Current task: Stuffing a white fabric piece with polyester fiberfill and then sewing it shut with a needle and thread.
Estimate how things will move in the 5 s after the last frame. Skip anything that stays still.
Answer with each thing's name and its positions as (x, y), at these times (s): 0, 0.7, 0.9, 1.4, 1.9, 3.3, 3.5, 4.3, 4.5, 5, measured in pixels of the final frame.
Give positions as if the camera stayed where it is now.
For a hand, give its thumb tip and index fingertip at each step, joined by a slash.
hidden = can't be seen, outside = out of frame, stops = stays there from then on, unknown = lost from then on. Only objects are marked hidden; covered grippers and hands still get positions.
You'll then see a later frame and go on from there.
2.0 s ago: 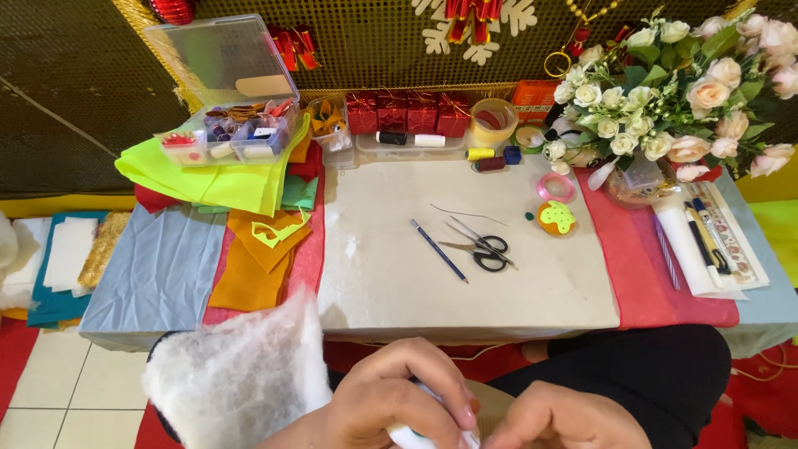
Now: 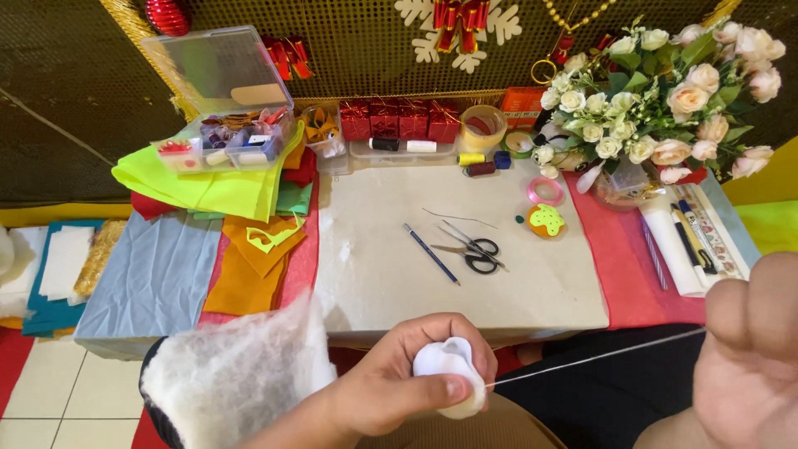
white stuffed fabric piece: (449, 375) (442, 399) (442, 402) (442, 400) (443, 401) (446, 399) (446, 400) (449, 398) (447, 375) (441, 355)
needle with white thread: hidden (520, 390) (521, 390) (517, 390) (517, 391) (515, 379) (517, 380) (510, 376) (492, 352) (467, 362)
left hand: (466, 394)/(472, 372) (462, 422)/(466, 397) (463, 426)/(466, 399) (461, 420)/(465, 398) (460, 419)/(466, 402) (466, 410)/(474, 395) (467, 411)/(474, 395) (467, 406)/(477, 388) (466, 380)/(474, 365) (463, 361)/(469, 346)

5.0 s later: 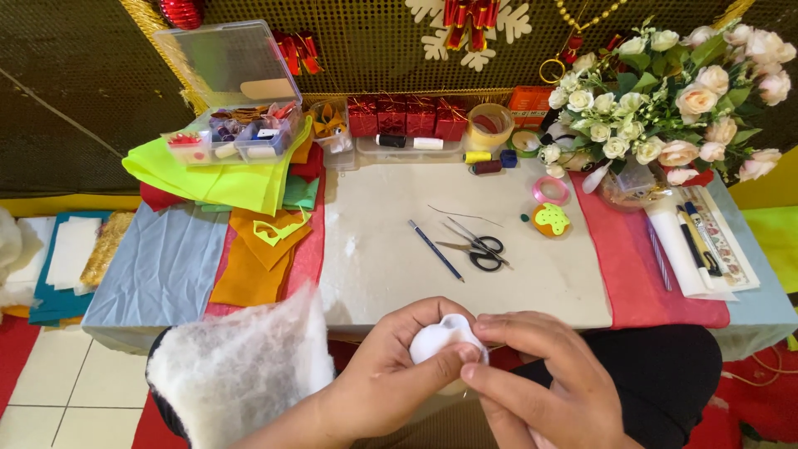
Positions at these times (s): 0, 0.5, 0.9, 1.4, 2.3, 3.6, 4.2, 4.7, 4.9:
white stuffed fabric piece: (448, 352) (447, 365) (447, 371) (448, 390) (441, 383) (449, 373) (451, 375) (462, 410) (465, 421)
needle with white thread: (474, 359) (612, 372) (628, 369) (513, 355) (486, 364) hidden hidden (618, 352) (600, 346)
left hand: (469, 358)/(476, 343) (469, 370)/(474, 360) (468, 375)/(475, 365) (469, 397)/(478, 384) (456, 386)/(471, 366) (467, 374)/(476, 366) (470, 377)/(478, 368) (478, 432)/(489, 417) outside/(497, 439)
right hand: (475, 387)/(466, 372) (756, 355)/(755, 331) outside (524, 391)/(523, 377) (481, 419)/(483, 395) unknown

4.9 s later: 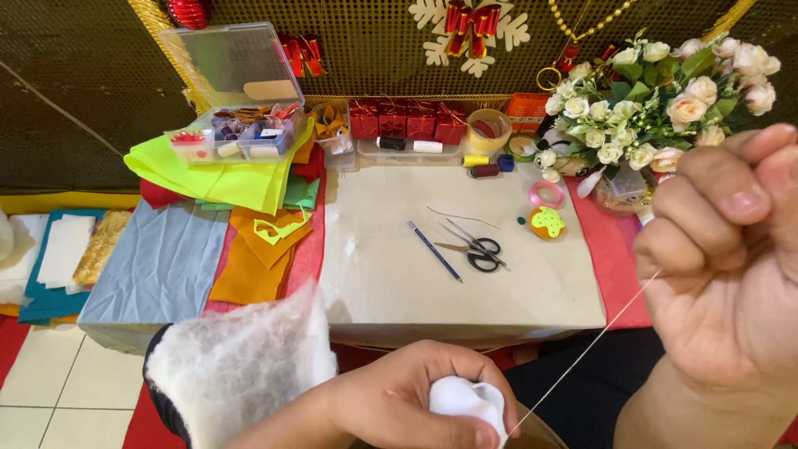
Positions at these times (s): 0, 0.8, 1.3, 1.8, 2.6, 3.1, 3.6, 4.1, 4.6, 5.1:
white stuffed fabric piece: (468, 413) (438, 362) (440, 386) (435, 394) (435, 399) (434, 401) (438, 394) (436, 397) (414, 377) (408, 375)
needle with white thread: (598, 337) (500, 349) (499, 376) (500, 373) (491, 375) (485, 373) (478, 370) (477, 373) (471, 415) (437, 407)
left hand: (485, 442)/(499, 430) (454, 368)/(461, 349) (457, 399)/(463, 380) (451, 405)/(457, 387) (449, 413)/(457, 392) (450, 409)/(460, 393) (453, 401)/(460, 385) (451, 403)/(457, 386) (430, 390)/(437, 371) (425, 387)/(431, 368)
right hand: (789, 161)/(775, 133) (547, 352)/(532, 331) (538, 408)/(538, 387) (497, 383)/(492, 381) (488, 409)/(482, 392) (485, 411)/(479, 390) (478, 428)/(482, 384) (499, 434)/(515, 426) (570, 413)/(577, 440) outside

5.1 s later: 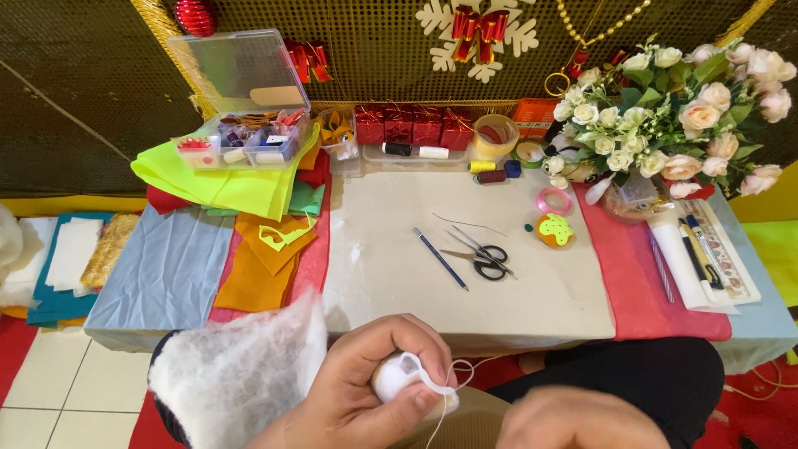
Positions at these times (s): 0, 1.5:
white stuffed fabric piece: (414, 384) (425, 363)
needle with white thread: (443, 414) (458, 386)
left hand: (430, 397)/(437, 378) (443, 375)/(450, 359)
right hand: outside (459, 427)/(458, 398)

